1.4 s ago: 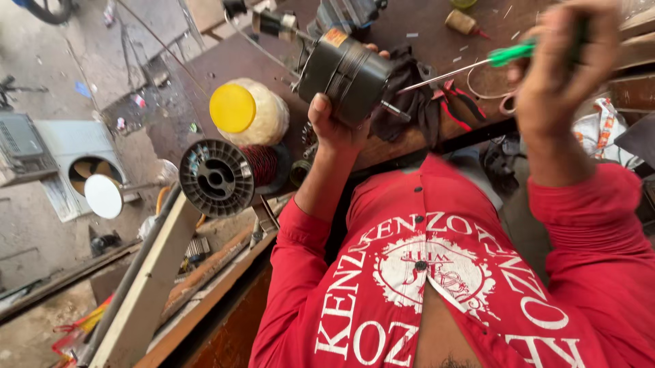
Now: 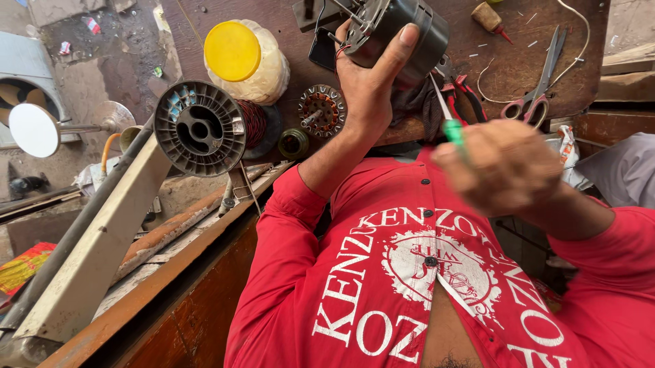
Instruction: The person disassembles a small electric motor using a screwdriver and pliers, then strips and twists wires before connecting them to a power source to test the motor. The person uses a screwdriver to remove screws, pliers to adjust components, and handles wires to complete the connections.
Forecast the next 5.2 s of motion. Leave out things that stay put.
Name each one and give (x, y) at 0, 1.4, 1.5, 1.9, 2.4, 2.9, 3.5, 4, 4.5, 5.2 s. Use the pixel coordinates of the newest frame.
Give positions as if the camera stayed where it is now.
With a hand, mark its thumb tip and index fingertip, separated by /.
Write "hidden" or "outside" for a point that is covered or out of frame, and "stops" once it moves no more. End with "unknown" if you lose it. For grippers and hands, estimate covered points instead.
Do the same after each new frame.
small electric motor: (399, 37) (417, 22) (419, 24) (415, 37) (424, 37) (421, 37) (408, 55) (388, 68) (385, 71) (408, 82)
green-handled screwdriver: (451, 127) (480, 49) (505, 34) (503, 32) (513, 35) (457, 76) (462, 74) (436, 89) (426, 97) (441, 107)
red and black pliers: (457, 90) (457, 90) (457, 90) (457, 90) (457, 90) (457, 90) (457, 90) (457, 90) (464, 73) (492, 75)
left hand: (405, 41)/(376, 14) (378, 28)/(417, 4) (384, 31)/(419, 9) (390, 40)/(419, 24) (395, 49)/(420, 31) (388, 46)/(429, 29) (373, 51)/(430, 39) (359, 67)/(403, 60) (357, 62)/(400, 59) (399, 75)/(423, 64)
right hand: (439, 150)/(447, 142) (484, 47)/(495, 30) (522, 19)/outside (520, 27)/outside (542, 21)/(553, 7) (456, 81)/(463, 59) (482, 53)/(483, 30) (466, 72)/(491, 37) (458, 94)/(480, 58) (495, 111)/(494, 35)

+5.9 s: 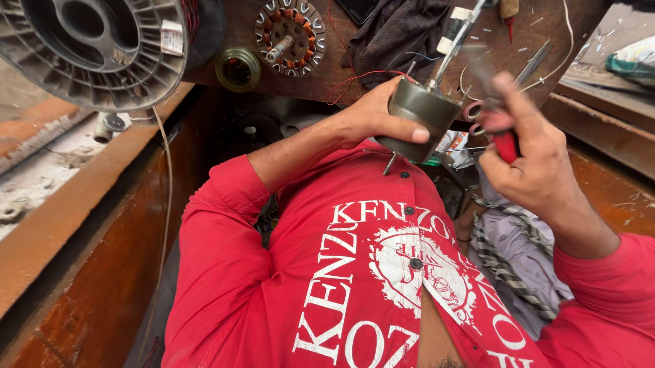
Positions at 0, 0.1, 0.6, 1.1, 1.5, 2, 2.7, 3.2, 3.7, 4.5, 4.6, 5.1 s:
small electric motor: (420, 119) (420, 119) (410, 125) (406, 129) (405, 131) (404, 125) (396, 82) (425, 41) (453, 23) (442, 14) stops
green-handled screwdriver: (430, 162) (425, 163) (403, 170) (399, 172) (398, 175) (398, 170) (413, 130) (434, 98) (420, 80) (449, 55) (411, 67) (397, 98)
red and black pliers: (496, 114) (495, 126) (489, 145) (509, 179) (456, 152) (467, 120) (453, 45) (483, 65) stops
left hand: (419, 137)/(427, 102) (421, 140)/(423, 100) (407, 143)/(424, 102) (406, 145)/(425, 110) (405, 151)/(425, 124) (404, 143)/(426, 115) (392, 87)/(412, 68) (410, 41)/(439, 45) (445, 44)/outside (432, 32)/outside (436, 30)/outside (435, 71)/outside
right hand: (494, 147)/(514, 80) (491, 149)/(504, 92) (478, 174)/(479, 127) (495, 176)/(496, 150) (468, 167)/(465, 139) (462, 142)/(463, 107) (456, 57)/(474, 36) (433, 94)/(455, 81) (409, 88)/(413, 64) (453, 54)/(464, 35) (402, 72)/(399, 67) (395, 108)/(381, 104)

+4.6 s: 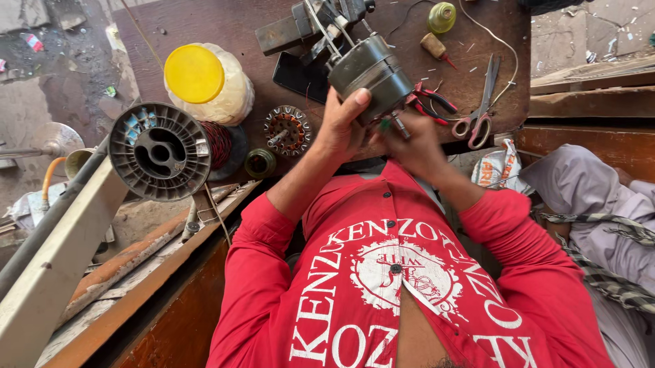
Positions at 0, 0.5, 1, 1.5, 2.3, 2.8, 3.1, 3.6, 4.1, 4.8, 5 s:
small electric motor: (370, 80) (374, 81) (373, 83) (365, 67) (369, 69) (376, 74) (370, 71) (375, 73) (368, 70) stops
green-handled screwdriver: (385, 124) (377, 149) (425, 94) (384, 111) (391, 107) (447, 52) (387, 113) (431, 72) (385, 111) (386, 112) (407, 99)
left hand: (362, 92)/(376, 68) (385, 117)/(352, 48) (373, 108)/(351, 56) (362, 83)/(368, 64) (366, 86)/(365, 58) (379, 91)/(357, 60) (369, 83)/(364, 63) (379, 86)/(359, 62) (367, 79)/(360, 66) (369, 77)/(370, 68) (366, 83)/(355, 66)
right hand: (379, 130)/(375, 127) (376, 156)/(365, 158) (438, 70)/(438, 60) (365, 147)/(358, 137) (403, 101)/(386, 103) (416, 63)/(426, 59) (400, 123)/(378, 126) (415, 68)/(425, 72) (374, 134)/(371, 132) (416, 138)/(371, 135) (423, 135)/(387, 113)

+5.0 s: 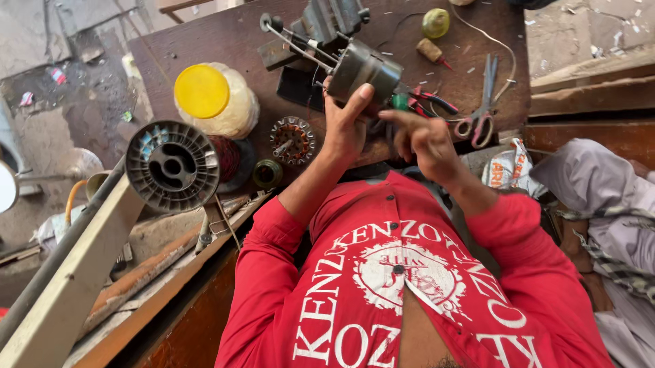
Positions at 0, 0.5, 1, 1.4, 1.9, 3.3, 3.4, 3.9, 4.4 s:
small electric motor: (363, 75) (358, 80) (358, 82) (351, 96) (338, 91) (368, 117) (372, 113) (395, 103) (381, 104)
green-handled screwdriver: (398, 101) (389, 92) (389, 90) (446, 68) (412, 83) stops
left hand: (364, 91)/(353, 75) (355, 84)/(352, 73) (358, 86)/(354, 75) (358, 102)/(330, 90) (346, 102)/(310, 84) (367, 153)/(355, 70) (383, 151)/(354, 71) (376, 144)/(352, 76) (382, 135)/(376, 76)
right hand: (422, 137)/(386, 118) (392, 117)/(402, 106) (383, 115)/(387, 101) (449, 65)/(448, 65) (376, 120)/(386, 101) (390, 155)/(380, 160) (392, 150)/(381, 153) (407, 138)/(409, 147) (406, 130)/(407, 123)

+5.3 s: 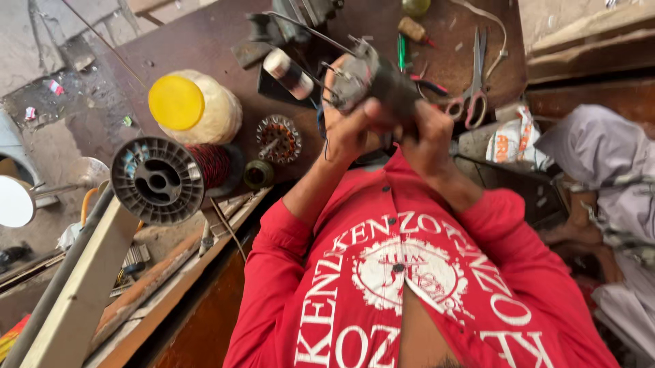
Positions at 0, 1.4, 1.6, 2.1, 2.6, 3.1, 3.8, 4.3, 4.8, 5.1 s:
small electric motor: (377, 90) (343, 151) (353, 161) (359, 161) (329, 105) (343, 89) (344, 85) (338, 116) (347, 132) (353, 136)
red and black pliers: (425, 86) (414, 121) (387, 147) (393, 156) (388, 85) (396, 84) (396, 84) (396, 84) (415, 78) (389, 139)
left hand: (372, 102)/(358, 50) (313, 143)/(354, 121) (331, 149)/(366, 133) (335, 146)/(368, 133) (298, 107)/(326, 77) (322, 108)/(310, 58) (329, 105)/(312, 70) (299, 113)/(330, 89) (318, 126)/(359, 113) (324, 129)/(359, 117)
right hand: (401, 118)/(403, 115) (432, 157)/(416, 134) (417, 169)/(408, 139) (421, 165)/(405, 143) (391, 103)/(401, 80) (373, 117)/(377, 109) (383, 121)/(376, 105) (406, 81)/(417, 66) (423, 104)/(417, 78) (398, 155)/(393, 125)

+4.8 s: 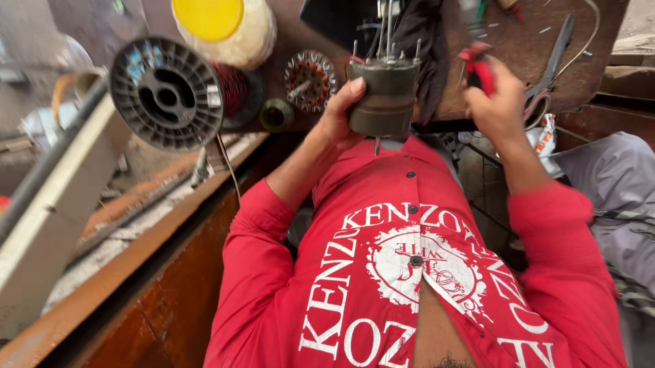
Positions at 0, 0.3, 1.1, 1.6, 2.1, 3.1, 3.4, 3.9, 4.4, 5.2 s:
small electric motor: (384, 96) (389, 103) (384, 48) (402, 40) (394, 39) (416, 36) (430, 39) (433, 40) (418, 21) (420, 40)
green-handled screwdriver: (478, 22) (478, 22) (478, 22) (478, 22) (478, 22) (496, 130) (499, 142) (463, 158) (446, 78) (582, 79)
red and black pliers: (475, 56) (436, 120) (482, 72) stops
left hand: (357, 82)/(401, 78) (361, 87)/(400, 83) (364, 57)/(382, 25) (382, 68)/outside (366, 76)/(360, 12) (390, 10)/(419, 3) (414, 12)/(432, 1) (431, 17)/outside outside (371, 11)/(446, 4)
right hand: (469, 86)/(472, 55) (434, 138)/(439, 104) (429, 86)/(439, 68) (425, 87)/(414, 95) (407, 95)/(420, 82) (486, 133)/(558, 117) (481, 140)/(547, 137) (442, 129)/(461, 118) (463, 67)/(452, 61) (537, 82)/(619, 32)

